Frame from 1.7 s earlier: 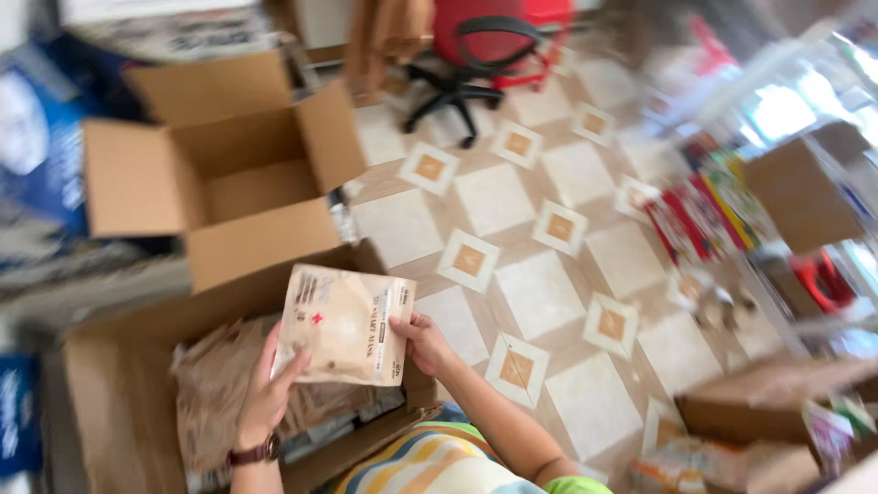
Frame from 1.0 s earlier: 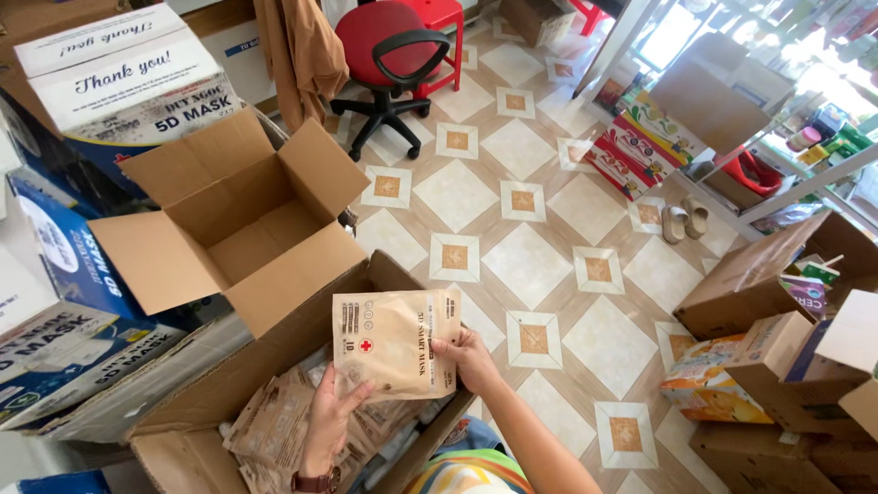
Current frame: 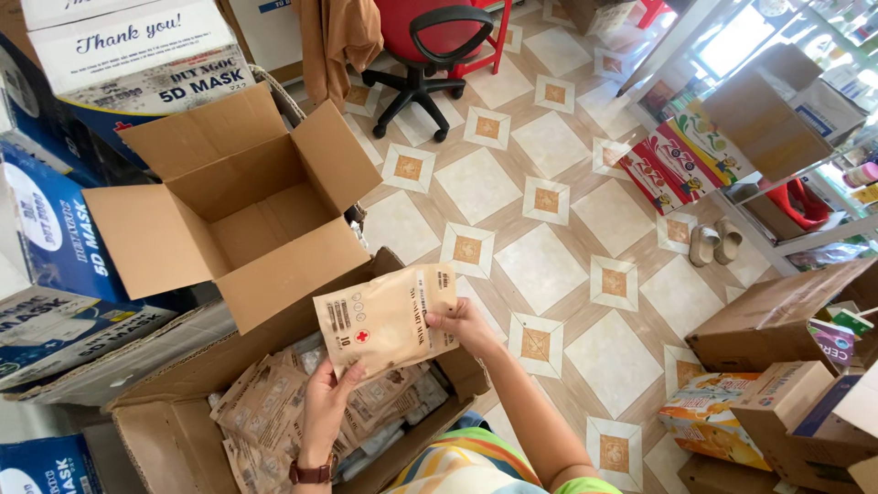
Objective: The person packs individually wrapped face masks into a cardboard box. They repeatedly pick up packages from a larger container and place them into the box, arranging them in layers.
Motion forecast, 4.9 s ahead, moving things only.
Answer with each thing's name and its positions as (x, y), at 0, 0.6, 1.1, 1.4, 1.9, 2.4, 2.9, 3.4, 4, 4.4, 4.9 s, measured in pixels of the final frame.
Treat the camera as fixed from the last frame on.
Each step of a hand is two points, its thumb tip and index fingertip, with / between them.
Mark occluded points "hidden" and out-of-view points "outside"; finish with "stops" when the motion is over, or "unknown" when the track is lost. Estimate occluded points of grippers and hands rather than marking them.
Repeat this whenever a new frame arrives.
beige face mask pack: (387, 320) (394, 306) (358, 142) (255, 184) (262, 215) (259, 230) stops
beige face mask pack: hidden hidden (369, 370) (369, 370) (369, 370) (369, 370) (369, 370) (369, 370) (360, 360) (370, 351) (383, 337)
left hand: (359, 366)/(358, 348) (347, 353)/(352, 341) (311, 354)/(307, 331) (278, 346)/(258, 316) (278, 340)/(254, 311) (275, 343)/(254, 315) (366, 373)/(355, 363) (397, 405)/(392, 359) (341, 374)/(342, 359) (349, 372)/(352, 342) (367, 368)/(365, 342)
right hand: (427, 318)/(421, 313) (434, 313)/(429, 306) (398, 177)/(410, 194) (299, 181)/(299, 166) (291, 212)/(289, 191) (286, 201)/(273, 185) (442, 316)/(430, 317) (453, 324)/(442, 324) (439, 328)/(429, 327) (411, 351)/(412, 336) (436, 329)/(432, 330)

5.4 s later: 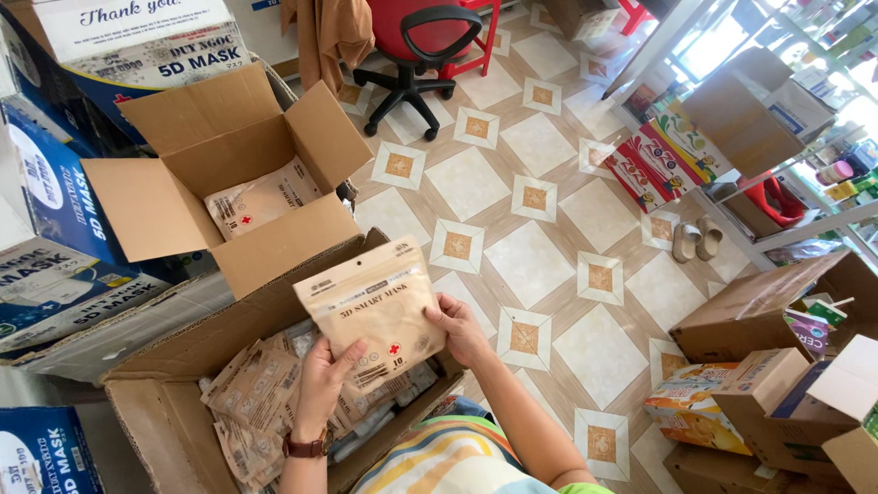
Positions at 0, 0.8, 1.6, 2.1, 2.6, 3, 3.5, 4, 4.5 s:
beige face mask pack: (375, 313) (372, 286) (368, 286) (374, 175) (267, 175) (260, 199) (263, 208) (263, 216) (263, 216)
left hand: (360, 346)/(361, 335) (382, 339)/(376, 320) (378, 338)/(381, 327) (362, 338)/(356, 311) (338, 364)/(337, 346) (330, 365)/(329, 347) (332, 365)/(332, 349) (345, 359)/(340, 349) (366, 379)/(369, 354)
right hand: (430, 310)/(424, 308) (415, 318)/(407, 305) (418, 313)/(409, 304) (438, 202)/(435, 184) (310, 155)/(316, 151) (293, 178)/(286, 160) (297, 175)/(282, 146) (425, 247)/(417, 246) (424, 338)/(416, 337)

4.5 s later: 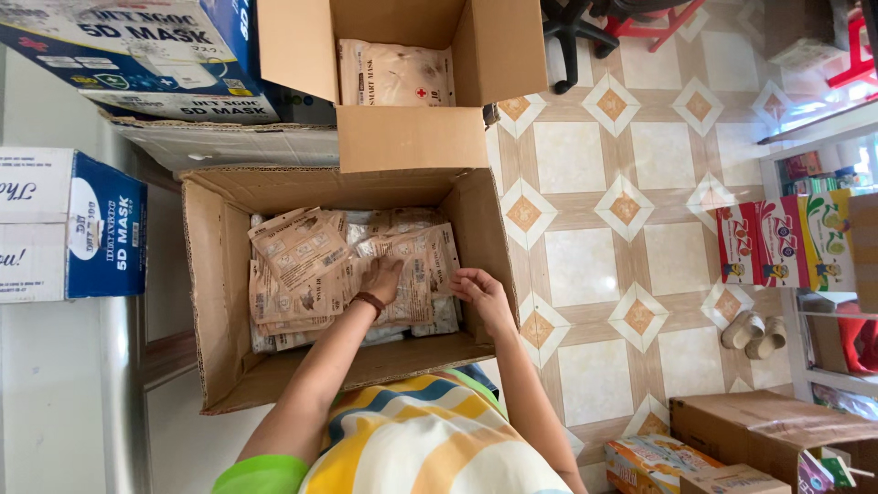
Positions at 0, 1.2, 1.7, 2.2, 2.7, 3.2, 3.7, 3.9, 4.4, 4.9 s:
beige face mask pack: (401, 279) (428, 286) (455, 246) (460, 263) (451, 294) (481, 237) (435, 35) (405, 45) (396, 58) (382, 76)
left hand: (387, 281)/(400, 261) (410, 288)/(417, 280) (392, 259)/(390, 225) (415, 282)/(415, 244) (398, 286)/(412, 255) (379, 247)/(392, 209) (371, 220)/(354, 165) (374, 214)/(353, 160) (375, 209)/(351, 157) (372, 207)/(348, 155)
right hand: (463, 281)/(456, 275) (473, 276)/(468, 279) (486, 272)/(484, 260) (508, 285)/(496, 265) (543, 308)/(504, 273) (531, 239)/(529, 227) (466, 74)/(467, 52) (437, 73)/(438, 48) (434, 83)/(441, 58) (444, 85)/(436, 71)

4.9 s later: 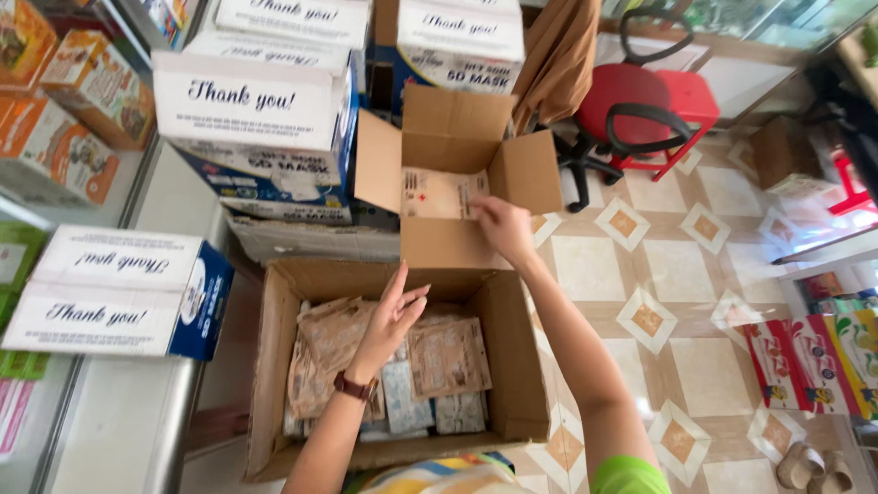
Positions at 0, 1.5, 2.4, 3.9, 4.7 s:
beige face mask pack: (449, 357) (453, 361) (473, 354) (518, 183) (450, 188)
left hand: (420, 302)/(403, 259) (437, 364)/(424, 355) (448, 388)/(467, 376) (442, 351)/(449, 344) (407, 363)/(415, 363)
right hand: (482, 209)/(476, 198) (516, 375)/(508, 370) (509, 375)/(502, 356) (570, 212)/(576, 197) (487, 178)/(491, 165)

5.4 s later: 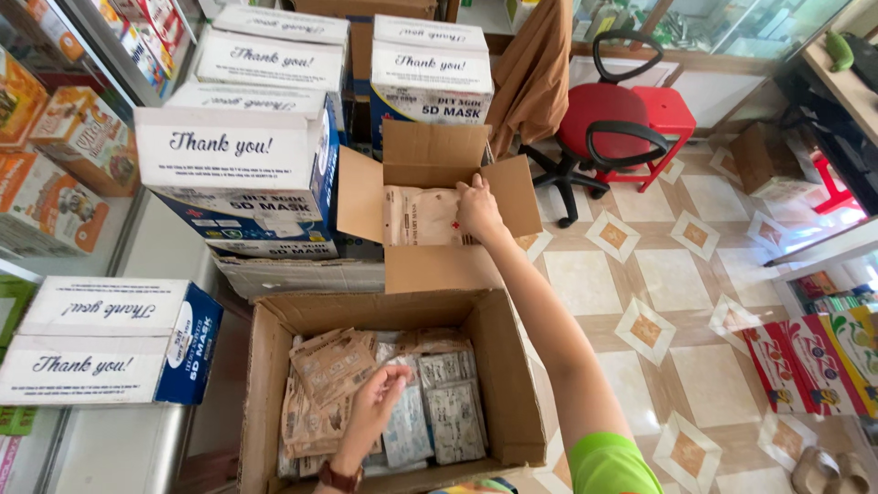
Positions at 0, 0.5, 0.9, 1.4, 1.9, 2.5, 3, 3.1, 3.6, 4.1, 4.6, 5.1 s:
beige face mask pack: (333, 366) (333, 366) (333, 366) (333, 366) (333, 366) (352, 356) (403, 347) (414, 350) (452, 370) (449, 378) (450, 381) (449, 387)
left hand: (403, 382)/(410, 373) (342, 349)/(337, 340) (352, 401)/(359, 371) (375, 400)/(372, 372) (364, 386)/(366, 361) (353, 388)/(358, 373) (381, 354)/(378, 351) (382, 355)/(382, 353) (395, 367)/(404, 360) (417, 381)/(422, 376) stops
right hand: (459, 204)/(460, 187) (508, 323)/(501, 311) (484, 393)/(478, 387) (485, 390)/(482, 385) (483, 389)/(480, 383) (478, 395)/(475, 390) (464, 401)/(462, 388) (463, 398)/(468, 378) (483, 389)/(478, 379) (489, 385)/(492, 383) stops

